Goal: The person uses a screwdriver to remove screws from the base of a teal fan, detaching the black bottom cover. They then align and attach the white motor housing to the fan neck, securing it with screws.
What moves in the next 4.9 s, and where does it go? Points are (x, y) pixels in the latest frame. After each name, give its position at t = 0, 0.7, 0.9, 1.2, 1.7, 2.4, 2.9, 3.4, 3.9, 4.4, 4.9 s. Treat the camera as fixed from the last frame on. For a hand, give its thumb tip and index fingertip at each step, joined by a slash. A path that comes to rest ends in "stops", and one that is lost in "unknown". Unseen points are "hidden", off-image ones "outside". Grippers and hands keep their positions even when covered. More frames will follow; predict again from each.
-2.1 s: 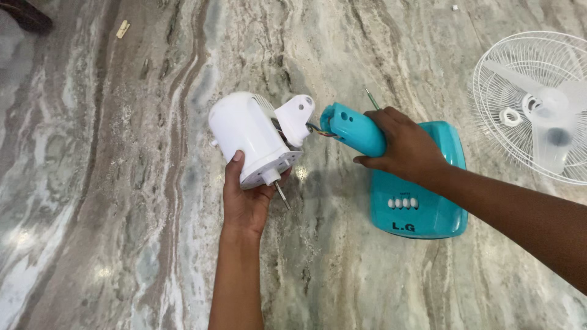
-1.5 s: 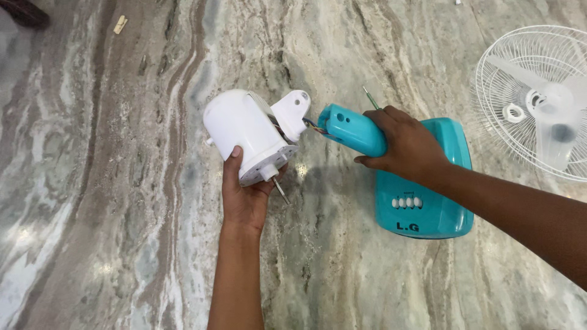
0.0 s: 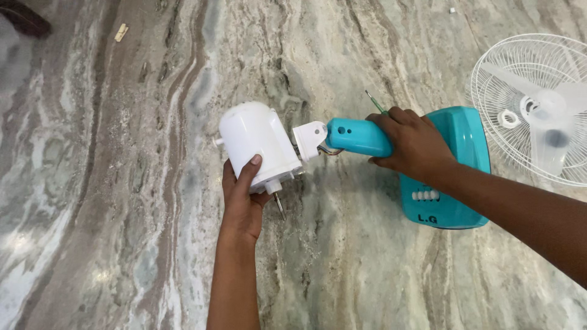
white fan motor housing: (259, 145) (267, 150) (267, 149) (268, 150) (271, 150) (265, 148) (270, 147) (275, 151) (278, 152) (284, 151) (288, 150)
teal fan base with neck: (431, 163) (437, 154) (439, 153) (440, 153) (441, 153) (443, 153) (442, 153) (445, 156) (446, 157) stops
left hand: (258, 159)/(244, 151) (264, 162)/(253, 153) (265, 161)/(251, 154) (267, 161)/(252, 152) (268, 163)/(254, 152) (263, 163)/(250, 150) (268, 163)/(250, 152) (272, 164)/(256, 153) (274, 164)/(257, 155) (281, 165)/(264, 153) (288, 162)/(267, 155)
right hand: (374, 165)/(368, 120) (379, 164)/(370, 120) (379, 164)/(370, 120) (380, 164)/(371, 121) (379, 167)/(367, 122) (384, 163)/(377, 117) (383, 166)/(374, 123) stops

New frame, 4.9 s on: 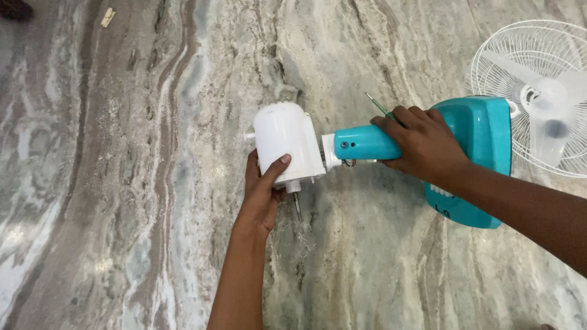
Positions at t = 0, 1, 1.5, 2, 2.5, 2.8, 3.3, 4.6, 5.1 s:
green screwdriver: (382, 107) (382, 111) (383, 114) (385, 111) (381, 111) (381, 111) (384, 99) (502, 154) (515, 137)
right hand: (387, 165)/(373, 122) (385, 167)/(374, 126) (387, 169)/(373, 128) (386, 167)/(377, 125) (386, 167)/(375, 125) (386, 167)/(375, 126) (376, 164)/(377, 110) (488, 177)/(493, 175) (490, 140)/(492, 133)

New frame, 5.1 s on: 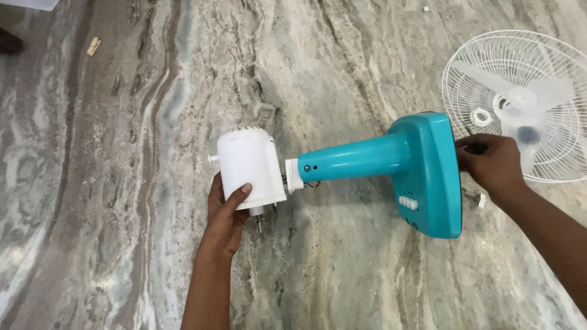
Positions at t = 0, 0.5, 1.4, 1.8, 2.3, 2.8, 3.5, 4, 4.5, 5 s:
white fan motor housing: (250, 169) (248, 169) (240, 173) (239, 174) (247, 172) (240, 170) stops
teal fan base with neck: (410, 168) (407, 165) (389, 130) (386, 139) (401, 165) (402, 153) (397, 154) stops
green screwdriver: (476, 148) (442, 68) (258, 88) (218, 101) (265, 67) (325, 132) (304, 142) (297, 146) stops
metal pivot screw: hidden hidden hidden hidden (272, 92) (324, 159) (301, 165) stops
left hand: (250, 185)/(229, 170) (247, 186)/(229, 168) (239, 186)/(221, 171) (238, 189)/(221, 175) (245, 187)/(224, 173) (242, 185)/(223, 171) (243, 186)/(220, 170) stops
right hand: (453, 152)/(455, 145) (428, 98)/(419, 88) (268, 107)/(257, 99) (241, 112)/(229, 112) (281, 96)/(282, 91) (330, 165)/(323, 158) (309, 171)/(302, 162) (305, 175)/(301, 166) stops

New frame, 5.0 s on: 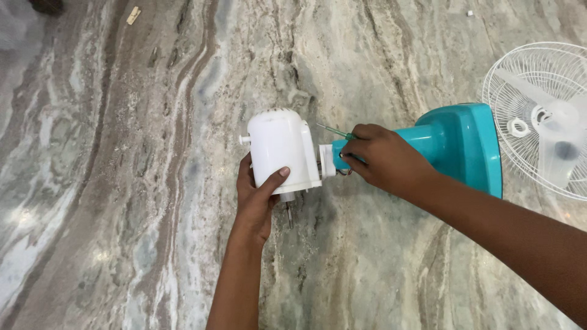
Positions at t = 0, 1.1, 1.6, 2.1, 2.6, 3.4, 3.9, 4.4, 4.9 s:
green screwdriver: (342, 134) (345, 128) (347, 127) (345, 130) (343, 132) (340, 137) (342, 131) (347, 118) (382, 139)
right hand: (347, 164)/(347, 158) (354, 160)/(355, 150) (355, 162)/(357, 153) (353, 164)/(355, 156) (348, 163)/(350, 155) (355, 158)/(349, 154) (349, 161)/(349, 152) (356, 154)/(344, 139) (363, 150)/(359, 144)

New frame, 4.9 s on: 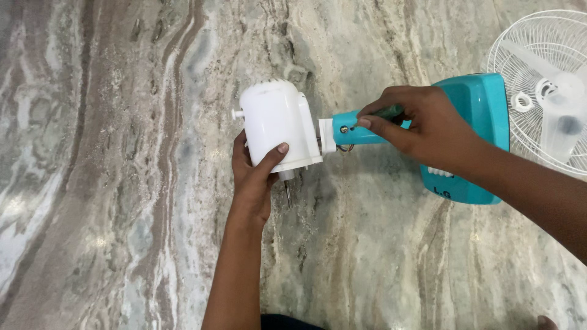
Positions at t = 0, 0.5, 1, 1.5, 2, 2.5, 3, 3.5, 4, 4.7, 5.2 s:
white fan motor housing: (279, 126) (279, 126) (279, 125) (279, 126) (279, 126) (286, 128) (288, 131) (289, 147) stops
teal fan base with neck: (452, 135) (452, 134) (448, 128) (449, 134) (452, 137) (467, 156) (471, 160) (456, 159) (460, 160) (457, 153) (455, 154)
green screwdriver: (385, 114) (379, 117) (369, 119) (378, 104) (392, 91) (354, 108) (353, 112) (339, 129) (344, 129) (340, 135) (358, 124)
metal pivot screw: (344, 129) (344, 128) (344, 124) (346, 128) (345, 129) (356, 144) (356, 150) (346, 153) stops
left hand: (288, 147)/(251, 129) (287, 148)/(251, 128) (289, 148)/(250, 128) (287, 148)/(253, 125) (286, 148)/(251, 125) (293, 160)/(257, 118) (296, 161)/(260, 120) (292, 151)/(274, 143) (334, 175)/(338, 136) (333, 173)/(334, 147) (330, 175)/(333, 148)
right hand: (365, 125)/(360, 120) (359, 130)/(356, 124) (354, 132)/(352, 126) (355, 120)/(368, 117) (370, 104)/(365, 97) (366, 151)/(349, 122) (362, 158)/(354, 130) (353, 158)/(341, 145) (357, 163)/(342, 145) (357, 163)/(347, 155) (376, 175)/(353, 138)

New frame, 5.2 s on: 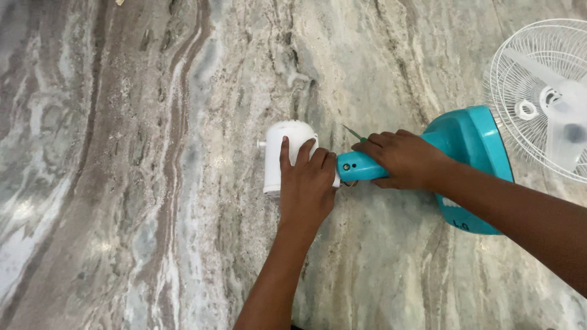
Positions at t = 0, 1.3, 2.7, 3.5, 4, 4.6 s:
white fan motor housing: (292, 157) (300, 76) (296, 69) (368, 45) (396, 145) (549, 166)
teal fan base with neck: (454, 167) (418, 238) (387, 226) (355, 246) (351, 222) (440, 225)
green screwdriver: (358, 136) (371, 129) (337, 117) (389, 81) (463, 28) outside
metal pivot screw: (346, 167) hidden (314, 140) (329, 162) hidden hidden
left hand: (329, 187)/(332, 160) (321, 147)/(328, 144) (321, 144)/(315, 136) (335, 170)/(330, 147) (395, 199)/(387, 174) (481, 195)/(470, 166)
right hand: (376, 187)/(353, 150) (345, 156)/(338, 127) (320, 180)/(324, 131) (498, 39)/(363, 21) (470, 159)/(429, 68) outside

